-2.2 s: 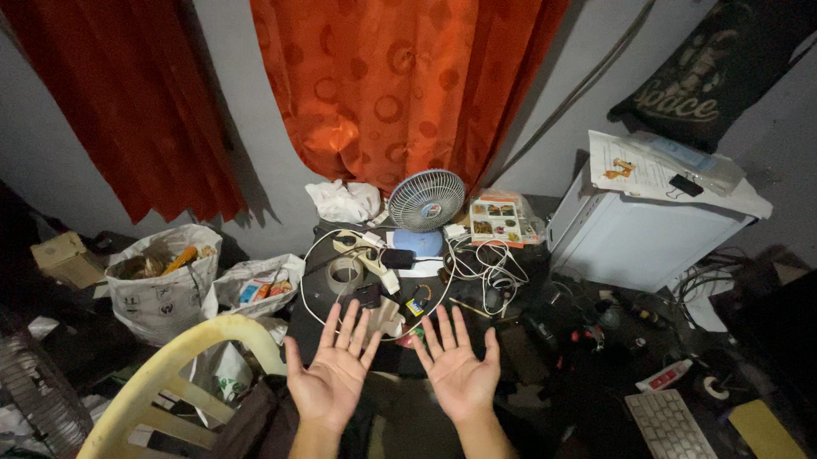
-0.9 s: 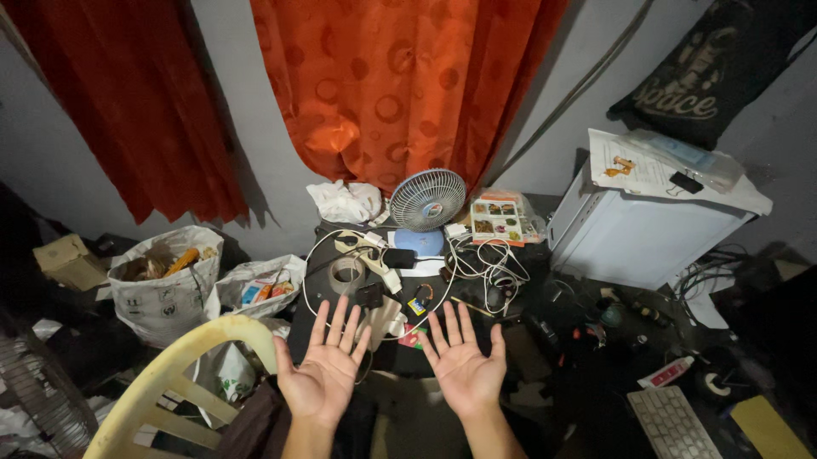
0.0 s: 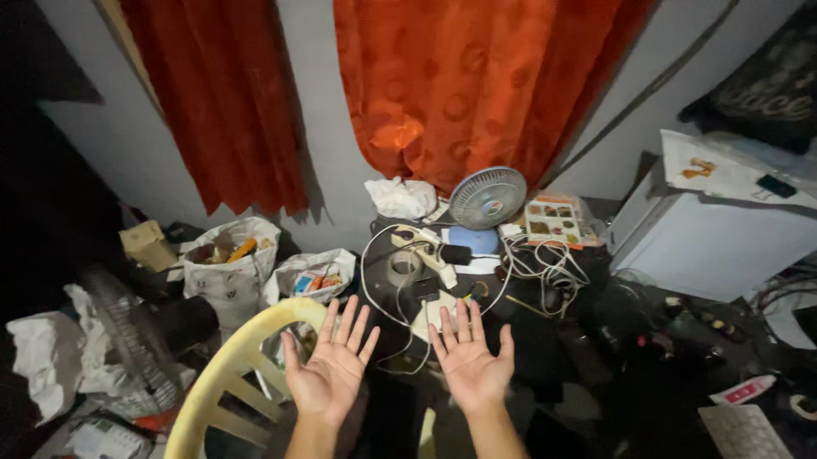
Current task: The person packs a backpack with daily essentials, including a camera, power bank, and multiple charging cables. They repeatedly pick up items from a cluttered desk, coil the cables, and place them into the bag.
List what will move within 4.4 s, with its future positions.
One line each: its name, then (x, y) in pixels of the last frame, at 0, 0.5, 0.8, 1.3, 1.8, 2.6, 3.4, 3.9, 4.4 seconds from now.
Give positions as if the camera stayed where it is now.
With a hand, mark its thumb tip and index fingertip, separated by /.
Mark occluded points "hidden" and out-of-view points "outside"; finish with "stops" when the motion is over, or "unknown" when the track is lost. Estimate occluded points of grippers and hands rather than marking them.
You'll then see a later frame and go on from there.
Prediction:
small black camera: (425, 289) (425, 289) (419, 298) (413, 288) (403, 253) (370, 274) (399, 255) (421, 240) (393, 244)
white charging cable: (403, 312) (403, 312) (403, 312) (403, 312) (422, 331) (384, 350) stops
left hand: (282, 332)/(338, 300) (318, 324)/(360, 311) (393, 297)/(403, 304) (419, 290)/(417, 299) (409, 257)/(405, 259) (362, 276)/(353, 256) (362, 241)/(373, 245) (351, 241)/(358, 219) (378, 241)/(380, 217)
right hand: (507, 324)/(472, 300) (459, 311)/(446, 306) (432, 307)/(434, 302) (427, 298)/(427, 291) (416, 291)/(410, 288) (406, 284)/(394, 279) (387, 282)/(420, 234) (403, 268)/(449, 228) (384, 280)/(428, 218)

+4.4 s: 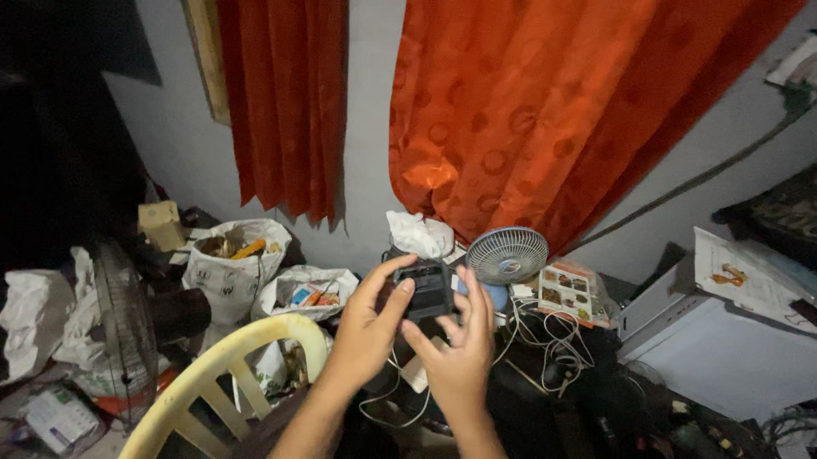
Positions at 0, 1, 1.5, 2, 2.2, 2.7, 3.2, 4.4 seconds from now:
small black camera: (424, 291) (351, 361) (347, 430) outside outside outside (322, 454) outside
black and brown backpack: (283, 431) (283, 431) (283, 431) (304, 445) (308, 449) (319, 456) (323, 455) (312, 451)
left hand: (411, 285)/(418, 262) outside outside (267, 458)/(284, 451) outside/(298, 457) outside outside outside
right hand: (407, 326)/(465, 273) (345, 381)/(375, 340) (357, 436)/(356, 414) outside outside outside outside/(329, 451) (359, 441)/(362, 437)

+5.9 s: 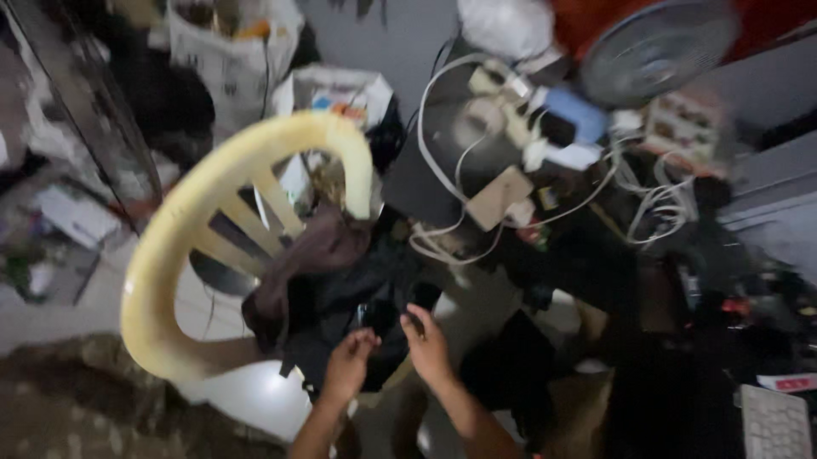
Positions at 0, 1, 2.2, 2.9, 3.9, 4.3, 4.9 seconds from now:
white power bank: (499, 198) (512, 192) (565, 152) (383, 211) (369, 272) (410, 275) (385, 268)
black and brown backpack: (338, 303) (338, 303) (338, 303) (338, 306) (315, 291) (359, 285) (328, 265)
left hand: (369, 336)/(375, 333) (492, 217)/(486, 203) (549, 160)/(561, 141) (283, 278)/(280, 270) (343, 310)/(343, 290) (320, 270)/(307, 251) (277, 255)/(258, 238)
right hand: (404, 319)/(408, 306) (487, 246)/(488, 223) (584, 122)/(528, 112) (398, 195)/(382, 199) (371, 275)/(382, 281) (413, 280)/(423, 283) (386, 273)/(407, 253)

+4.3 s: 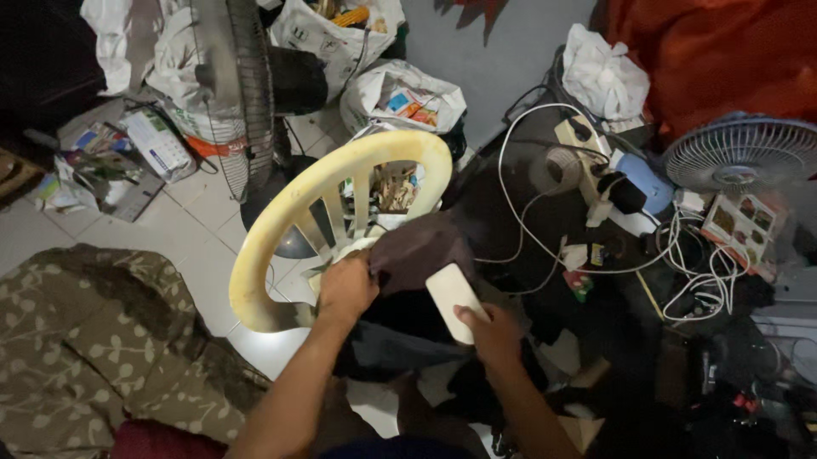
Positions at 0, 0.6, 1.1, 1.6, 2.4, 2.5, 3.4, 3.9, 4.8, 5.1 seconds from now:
white power bank: (457, 302) (439, 291) (373, 258) hidden hidden hidden hidden hidden hidden hidden
black and brown backpack: (406, 296) (387, 272) (386, 258) (377, 257) (380, 254) (380, 249) (388, 248) stops
white charger plug: (599, 213) (599, 213) (599, 213) (599, 213) (599, 213) (599, 213) (599, 213) (603, 215) outside outside
white charging cable: (518, 249) (518, 249) (518, 249) (518, 249) (518, 249) (518, 249) (518, 249) (518, 249) (809, 240) outside
left hand: (376, 272)/(369, 252) (346, 253)/(335, 234) (348, 258)/(347, 242) (314, 254)/(317, 239) (360, 266)/(351, 232) (400, 278)/(395, 250) (606, 293)/(601, 271) (565, 298)/(563, 282) (694, 162)/(694, 152) (593, 180)/(580, 168)
right hand: (459, 308)/(464, 310) (438, 295)/(459, 281) (371, 242)/(369, 243) (384, 256)/(390, 252) (407, 280)/(404, 266) (432, 288)/(431, 269) (610, 280)/(614, 269) (591, 217)/(608, 215) outside outside

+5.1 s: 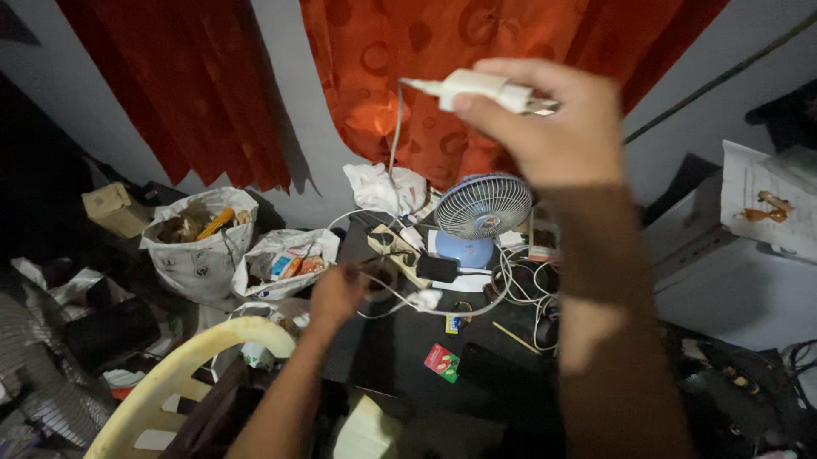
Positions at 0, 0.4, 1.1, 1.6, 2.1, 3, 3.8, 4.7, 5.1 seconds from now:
white charger plug: (483, 93) (780, 19) (567, 247) (414, 308) (415, 346) (409, 337) stops
white charging cable: (394, 204) (482, 114) (362, 335) (338, 396) (287, 366) (334, 377) (410, 386) (421, 448) (361, 428)
left hand: (369, 276)/(359, 271) (366, 271)/(348, 247) (374, 228)/(387, 244) (383, 293)/(391, 299) (295, 272)/(306, 275) (347, 324)/(316, 332) (346, 361)/(376, 368) outside outside
right hand: (461, 100)/(473, 63) (748, 51)/(715, 26) (542, 275)/(563, 231) (399, 330)/(414, 287) (402, 355)/(414, 333) (365, 408)/(356, 390) (438, 432)/(409, 416) (543, 444)/(531, 420) (582, 316)/(581, 298)

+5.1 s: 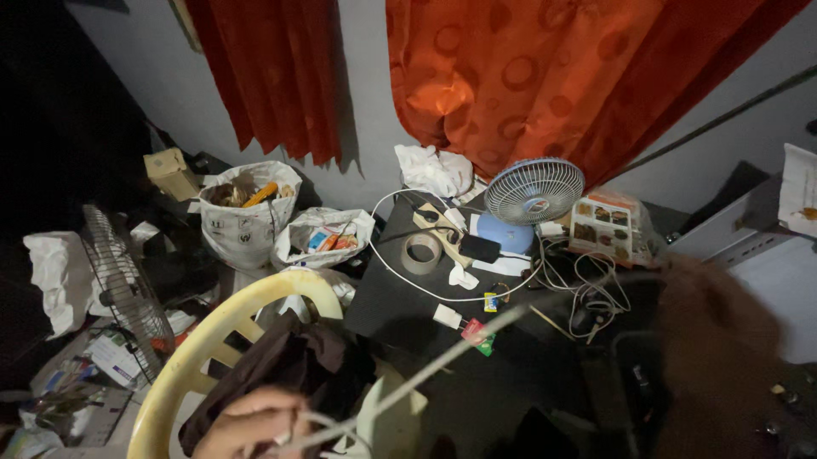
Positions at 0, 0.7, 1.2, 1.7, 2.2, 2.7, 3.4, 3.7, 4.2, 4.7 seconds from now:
black and brown backpack: (281, 380) (281, 380) (281, 380) (281, 380) (281, 380) (281, 380) (281, 380) (281, 380) (253, 390) (224, 392)
white charging cable: (415, 379) (368, 300) (373, 313) (381, 330) (368, 314) (340, 322) (326, 328) (282, 356) (307, 412) (296, 366)
left hand: (286, 402)/(309, 398) (409, 296)/(410, 313) (297, 305)/(299, 342) (298, 302)/(317, 344) (316, 307)/(332, 331) (287, 277)/(308, 296) (308, 323)/(321, 352) (261, 349)/(277, 365) (337, 384)/(338, 399) (293, 371)/(290, 373)
right hand: (642, 285)/(641, 269) (423, 328)/(420, 313) (474, 326)/(458, 324) (405, 318)/(383, 346) (419, 305)/(409, 307) (405, 403)/(371, 388) (321, 338)/(320, 292) (298, 351)/(301, 329) (381, 356)/(373, 334) (370, 358)/(360, 334)

